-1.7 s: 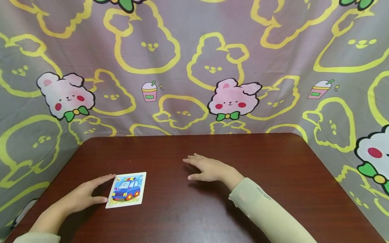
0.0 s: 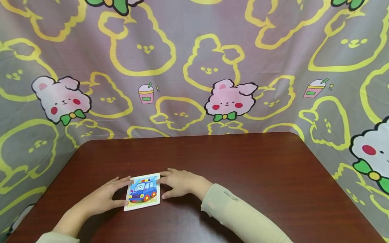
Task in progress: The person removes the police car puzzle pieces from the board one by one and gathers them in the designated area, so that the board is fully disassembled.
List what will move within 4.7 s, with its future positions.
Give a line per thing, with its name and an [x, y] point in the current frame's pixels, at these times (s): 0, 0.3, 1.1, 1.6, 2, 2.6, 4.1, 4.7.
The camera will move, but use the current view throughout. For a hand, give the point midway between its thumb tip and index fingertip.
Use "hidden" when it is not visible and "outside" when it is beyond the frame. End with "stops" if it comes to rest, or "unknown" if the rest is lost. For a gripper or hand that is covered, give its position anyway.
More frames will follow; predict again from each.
police car puzzle board: [143, 192] [146, 191] [166, 191] [179, 193] [187, 194] [204, 197] [215, 198] [215, 198]
blue corner puzzle piece with yellow spot: [135, 182] [138, 182] [157, 182] [168, 183] [177, 184] [193, 185] [203, 186] [203, 186]
puzzle piece with red and yellow siren: [145, 181] [147, 181] [166, 181] [177, 182] [187, 182] [203, 185] [212, 186] [212, 186]
light blue sky corner puzzle piece: [154, 180] [156, 179] [175, 180] [187, 180] [196, 182] [212, 184] hidden hidden
puzzle piece with blue car hood: [134, 191] [136, 191] [158, 191] [169, 193] [178, 194] [195, 195] [204, 196] [204, 196]
left hand: [132, 194] [135, 194] [154, 194] [166, 195] [174, 196] [190, 197] [199, 196] [199, 196]
right hand: [158, 191] [161, 191] [181, 193] [193, 194] [202, 196] [220, 201] [203, 191] [203, 192]

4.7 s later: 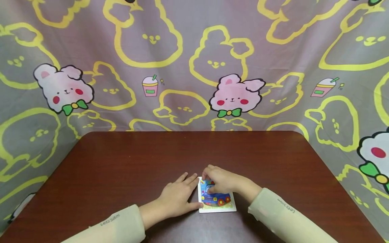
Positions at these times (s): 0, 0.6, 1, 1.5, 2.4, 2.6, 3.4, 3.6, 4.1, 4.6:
blue corner puzzle piece with yellow spot: [205, 182] [205, 183] [206, 183] [206, 182] [211, 179] [216, 178] [239, 176] stops
right hand: [205, 188] [206, 187] [207, 183] [206, 184] [211, 178] [216, 177] [238, 174] [239, 173] [241, 171] [239, 170]

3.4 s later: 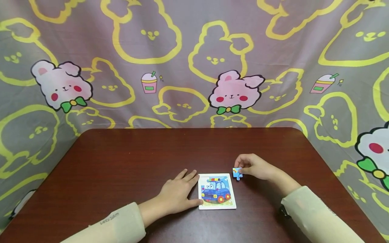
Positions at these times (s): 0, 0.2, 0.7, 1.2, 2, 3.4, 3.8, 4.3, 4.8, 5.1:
puzzle piece with red and yellow siren: [215, 180] [215, 180] [215, 180] [215, 180] [215, 180] [214, 178] [214, 177] [217, 174] [228, 175] [236, 171]
right hand: [237, 171] [238, 170] [240, 168] [238, 166] [211, 182] [212, 181] [212, 179] [215, 175] [226, 174] [234, 172]

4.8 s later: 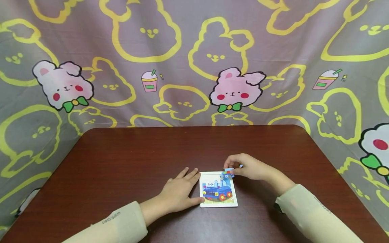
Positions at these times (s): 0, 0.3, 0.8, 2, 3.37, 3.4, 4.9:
puzzle piece with red and yellow siren: [229, 173] [237, 170] [250, 166] [255, 170] stops
right hand: [227, 172] [235, 170] [249, 166] [254, 165] [223, 184] [223, 184] [221, 176]

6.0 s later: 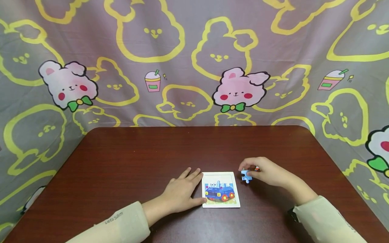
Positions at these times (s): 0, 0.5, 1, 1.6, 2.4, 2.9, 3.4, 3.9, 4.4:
light blue sky corner puzzle piece: [246, 175] [256, 173] [268, 168] [275, 170] stops
right hand: [243, 174] [254, 170] [266, 166] [271, 167] [270, 167] [253, 164] [223, 175] [212, 186] [213, 189]

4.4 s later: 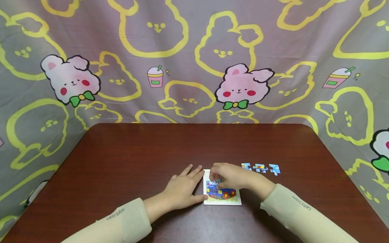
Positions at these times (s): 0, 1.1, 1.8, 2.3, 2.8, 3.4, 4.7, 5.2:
puzzle piece with blue car hood: [211, 185] [211, 185] [211, 186] [212, 185] [215, 184] [222, 182] [246, 182] [250, 181]
right hand: [214, 186] [214, 185] [214, 185] [214, 184] [217, 182] [224, 181] [249, 179] [253, 178]

